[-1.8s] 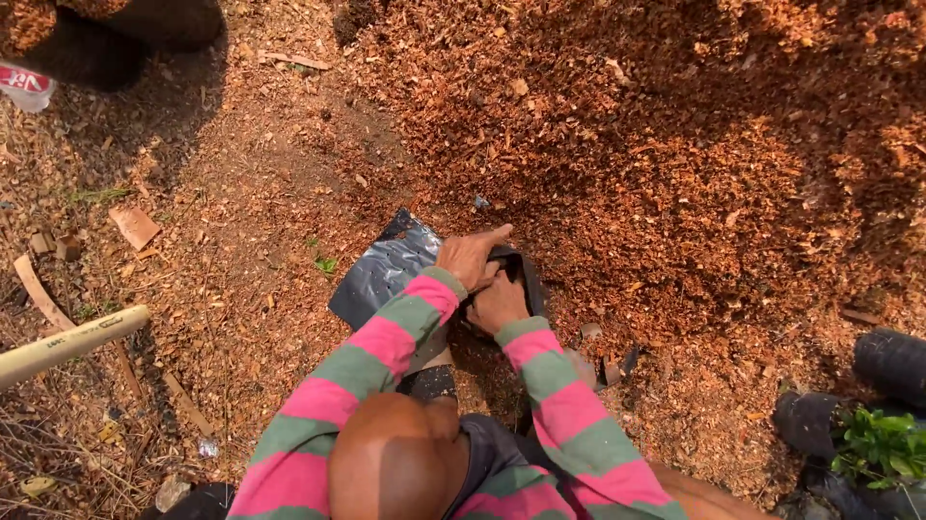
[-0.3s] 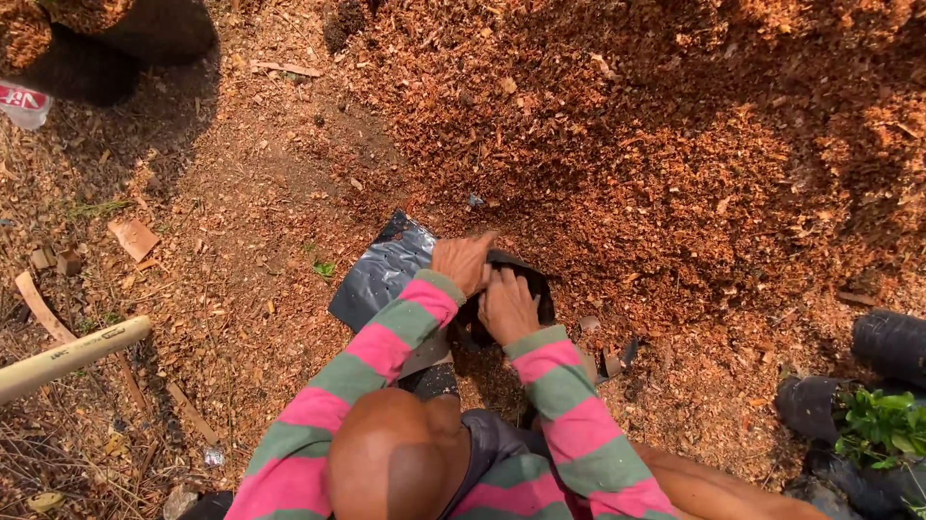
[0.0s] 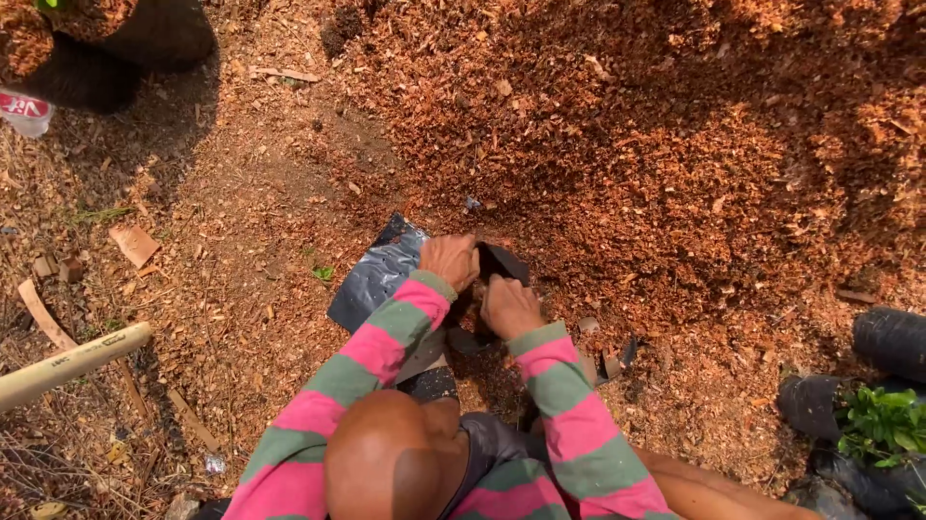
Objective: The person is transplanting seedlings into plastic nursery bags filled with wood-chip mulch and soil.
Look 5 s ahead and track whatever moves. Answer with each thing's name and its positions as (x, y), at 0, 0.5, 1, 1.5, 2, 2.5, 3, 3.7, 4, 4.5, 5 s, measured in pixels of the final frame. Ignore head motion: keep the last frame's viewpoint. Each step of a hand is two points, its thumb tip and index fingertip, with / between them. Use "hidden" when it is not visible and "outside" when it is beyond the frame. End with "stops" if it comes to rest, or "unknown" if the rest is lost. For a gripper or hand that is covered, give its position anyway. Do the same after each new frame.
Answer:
leafy seedling with root ball: (878, 423) (878, 423) (890, 442) (843, 389) (797, 289) (733, 252) (665, 242) (656, 247) (674, 225) (717, 197) (588, 187)
small gray-black plastic seedling bag: (812, 404) (812, 404) (819, 418) (750, 390) (733, 347) (725, 320) (749, 315) hidden hidden hidden hidden
small green weed tuft: hidden hidden hidden hidden (759, 282) (712, 232) (724, 211) (666, 191) (670, 170) (714, 152) (612, 144)
left hand: (474, 249)/(465, 252) (470, 239)/(458, 234) (462, 221)/(456, 191) (647, 364)/(656, 261) (701, 348)/(679, 289) (654, 250)/(657, 253) (666, 266)/(676, 261) (632, 218)/(642, 220) (643, 223)/(655, 220) (695, 197)/(664, 187) (589, 217)/(585, 203)
right hand: (493, 293)/(496, 292) (635, 297)/(634, 253) (783, 423)/(827, 426) (760, 409)/(761, 405) (781, 392)/(806, 323) (738, 362)/(782, 330) (820, 378)/(852, 364) unknown

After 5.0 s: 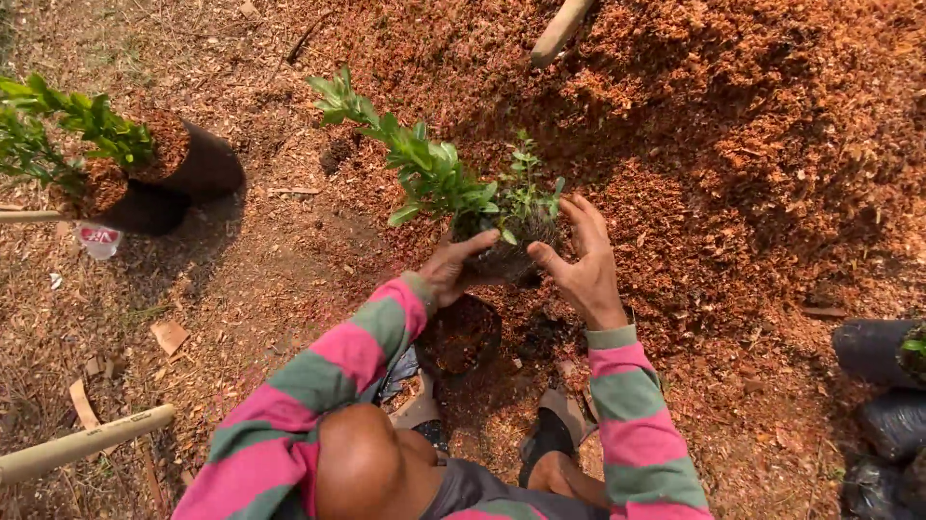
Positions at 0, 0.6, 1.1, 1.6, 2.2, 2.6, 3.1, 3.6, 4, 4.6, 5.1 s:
large black nursery bag: (460, 335) (460, 335) (460, 335) (426, 326) (424, 305) stops
leafy seedling with root ball: (466, 202) (435, 241) (353, 232) (258, 283) (396, 273) (416, 282) (434, 318) (432, 332) (367, 327) stops
small green weed tuft: (527, 188) (533, 232) (739, 287) (430, 137) hidden hidden hidden hidden hidden hidden hidden
left hand: (494, 234)/(506, 231) (478, 270)/(478, 281) (407, 264)/(415, 268) (321, 298)/(323, 292) (461, 309)/(457, 309) (459, 331)/(455, 302) (462, 365)/(475, 312) (445, 365)/(451, 338) (431, 312)/(420, 277) (457, 328)/(454, 296) (460, 324)/(461, 300)
right hand: (539, 245)/(560, 203) (507, 237)/(511, 231) (730, 263)/(743, 264) (440, 316)/(440, 305) (482, 284)/(458, 292) (480, 326)/(481, 316) (458, 367)/(482, 322) (468, 363)/(467, 332) (590, 308)/(620, 286) (458, 348)/(445, 302) (470, 341)/(475, 307)

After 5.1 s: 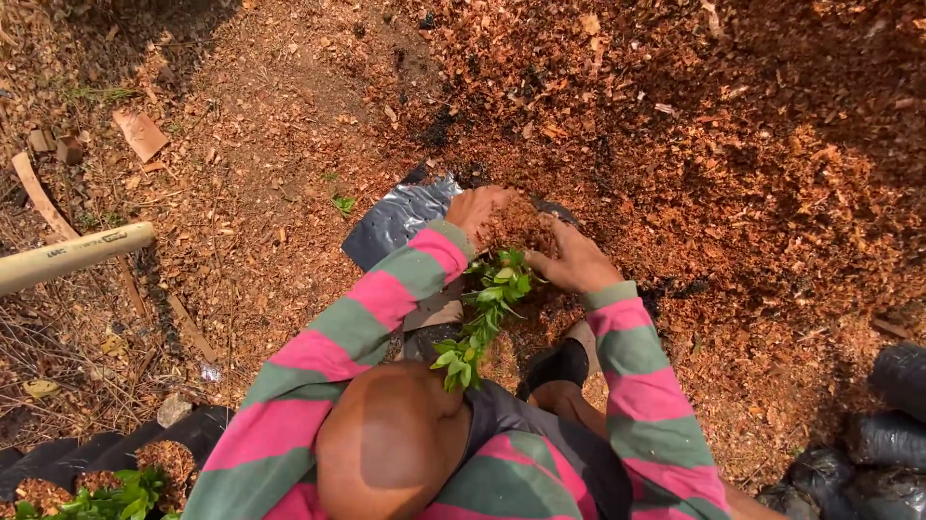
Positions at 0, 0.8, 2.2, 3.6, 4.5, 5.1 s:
large black nursery bag: (521, 246) (521, 246) (530, 255) (540, 248) stops
left hand: (499, 229)/(510, 202) (461, 254)/(451, 249) (468, 285)/(455, 288) (503, 240)/(488, 226) (502, 227)/(490, 205) (537, 216)/(533, 176)
right hand: (524, 266)/(536, 224) (668, 250)/(755, 242) (592, 255)/(598, 226) (587, 283)/(609, 264) (585, 274)/(621, 243) (549, 271)/(581, 226)

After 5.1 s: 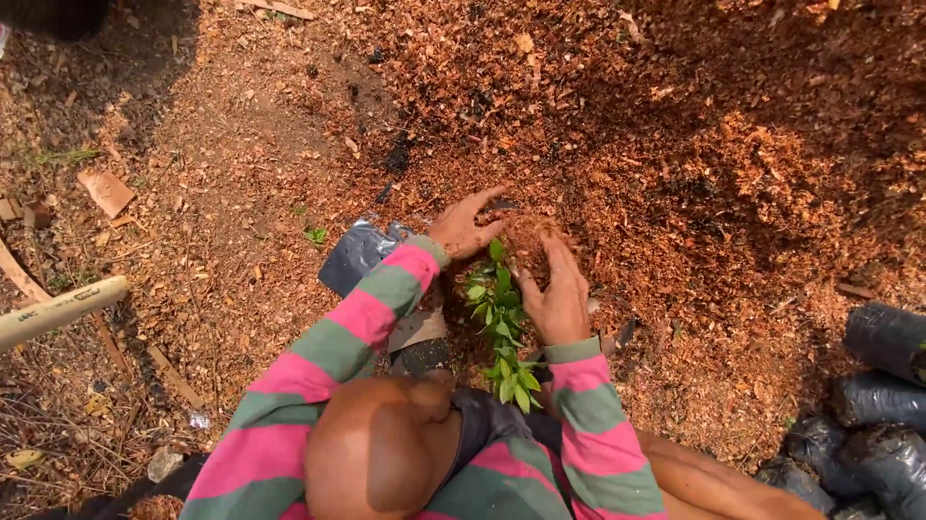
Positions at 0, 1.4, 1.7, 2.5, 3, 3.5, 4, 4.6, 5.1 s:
left hand: (499, 225)/(492, 188) (511, 225)/(486, 199) (521, 223)/(527, 218) (518, 237)/(507, 208) (524, 234)/(522, 223) (518, 224)/(496, 195) (528, 221)/(525, 211) (521, 235)/(511, 201) (520, 218)/(518, 205)
right hand: (514, 276)/(539, 228) (586, 266)/(555, 249) (549, 216)/(530, 223) (587, 283)/(549, 263) (569, 271)/(544, 254) (592, 277)/(561, 254) (540, 234)/(530, 235) (571, 285)/(545, 264) (533, 234)/(526, 232)

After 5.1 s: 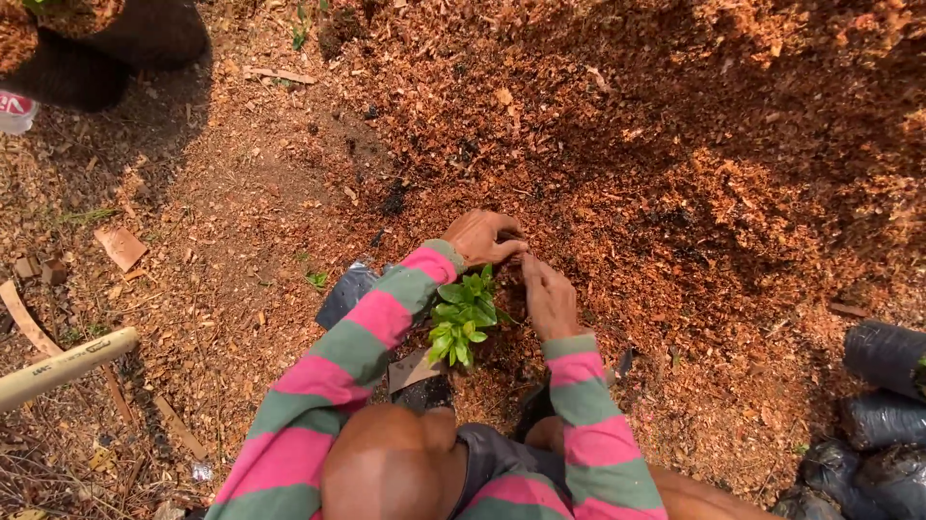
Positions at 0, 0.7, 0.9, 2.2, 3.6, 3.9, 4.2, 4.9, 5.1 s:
large black nursery bag: (495, 279) (500, 275) (497, 281) (485, 269) (485, 269) (487, 259) (499, 256) (479, 268) (479, 268)
left hand: (521, 237)/(520, 224) (515, 234)/(521, 224) (514, 229)/(518, 220) (475, 319)/(490, 303) (475, 315)/(490, 295) (477, 271)/(487, 243) (480, 267)/(490, 228) (421, 260)/(435, 262) (426, 245)/(424, 235)
right hand: (535, 251)/(529, 250) (532, 249)/(523, 260) (553, 269)/(536, 269) (536, 278)/(544, 227) (519, 282)/(495, 252) (523, 289)/(522, 264) (520, 274)/(525, 254) (559, 254)/(570, 211) (535, 318)/(546, 269)

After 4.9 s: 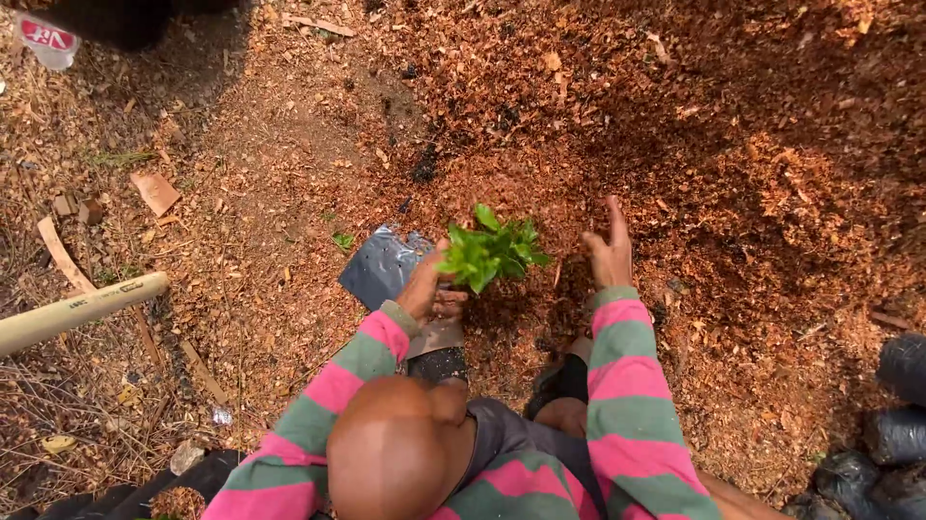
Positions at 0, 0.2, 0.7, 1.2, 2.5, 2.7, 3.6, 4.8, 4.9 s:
large black nursery bag: (506, 260) (506, 260) (522, 261) (523, 260) (524, 254) (511, 250) stops
left hand: (444, 248)/(457, 252) (451, 234)/(448, 224) (514, 233)/(522, 202) (530, 227)/(526, 196) (527, 214)/(535, 192) (498, 224)/(490, 192) (491, 283)/(509, 247) (487, 262)/(456, 219) (481, 266)/(454, 216)
right hand: (584, 251)/(597, 209) (553, 315)/(568, 267) (548, 259)/(573, 199) (557, 254)/(552, 249) (551, 254)/(555, 244) (535, 257)/(559, 233) (544, 246)/(526, 195) (527, 319)/(534, 290) (518, 326)/(515, 304)

